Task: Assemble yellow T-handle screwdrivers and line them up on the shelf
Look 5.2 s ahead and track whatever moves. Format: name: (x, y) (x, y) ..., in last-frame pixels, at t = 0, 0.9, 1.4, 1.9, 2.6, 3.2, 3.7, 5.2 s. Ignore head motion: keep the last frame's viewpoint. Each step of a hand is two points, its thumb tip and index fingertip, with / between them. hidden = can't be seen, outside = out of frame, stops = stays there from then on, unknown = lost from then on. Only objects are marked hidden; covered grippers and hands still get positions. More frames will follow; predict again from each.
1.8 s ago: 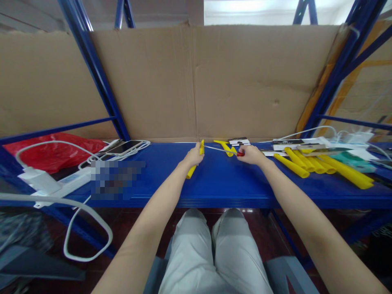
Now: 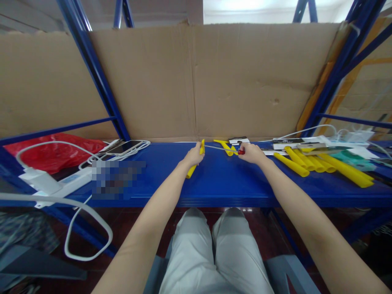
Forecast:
yellow T-shaped handle: (195, 162) (195, 161) (195, 161) (195, 161) (196, 162) (196, 162) (195, 163) (235, 152)
red-handled screwdriver: (238, 152) (235, 157) (234, 161) (236, 158) stops
left hand: (203, 154)/(202, 146) (203, 155)/(202, 146) (203, 154)/(202, 146) (203, 155)/(203, 146) (204, 155)/(204, 148) (203, 154)/(202, 147) (203, 154)/(201, 146) (243, 144)/(247, 143)
right hand: (239, 154)/(240, 152) (234, 161)/(236, 157) (229, 160)/(231, 157) (210, 147)/(209, 147) (207, 146)/(205, 148) (209, 148)/(209, 150) (248, 144)/(246, 146) (246, 140)/(245, 141)

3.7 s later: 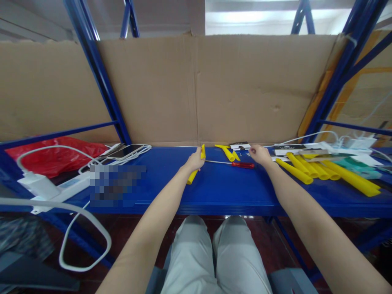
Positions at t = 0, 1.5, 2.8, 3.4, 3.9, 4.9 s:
yellow T-shaped handle: (196, 167) (236, 157) (200, 160) (207, 165) stops
left hand: (204, 159)/(202, 150) (244, 148)/(248, 148) (207, 150)/(205, 140) (215, 165)/(222, 156) stops
right hand: (249, 149)/(247, 150) (248, 145)/(246, 146) (249, 157)/(241, 159) (244, 157)/(239, 157) (247, 155)/(240, 153) (228, 154)/(229, 159)

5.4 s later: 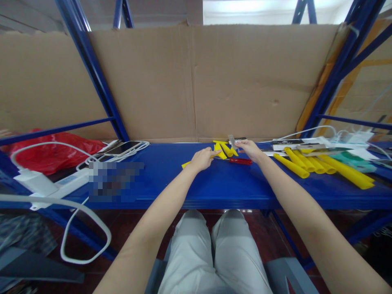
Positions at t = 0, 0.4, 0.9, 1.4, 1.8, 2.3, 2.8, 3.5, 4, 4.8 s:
flat metal blade: (232, 140) (242, 145) (254, 151) (253, 150) (252, 151) (252, 150) hidden hidden hidden hidden
small yellow clamp plate: (220, 152) (220, 152) (220, 152) (220, 152) (220, 152) (220, 152) (220, 152) (232, 141) (234, 150) (232, 151)

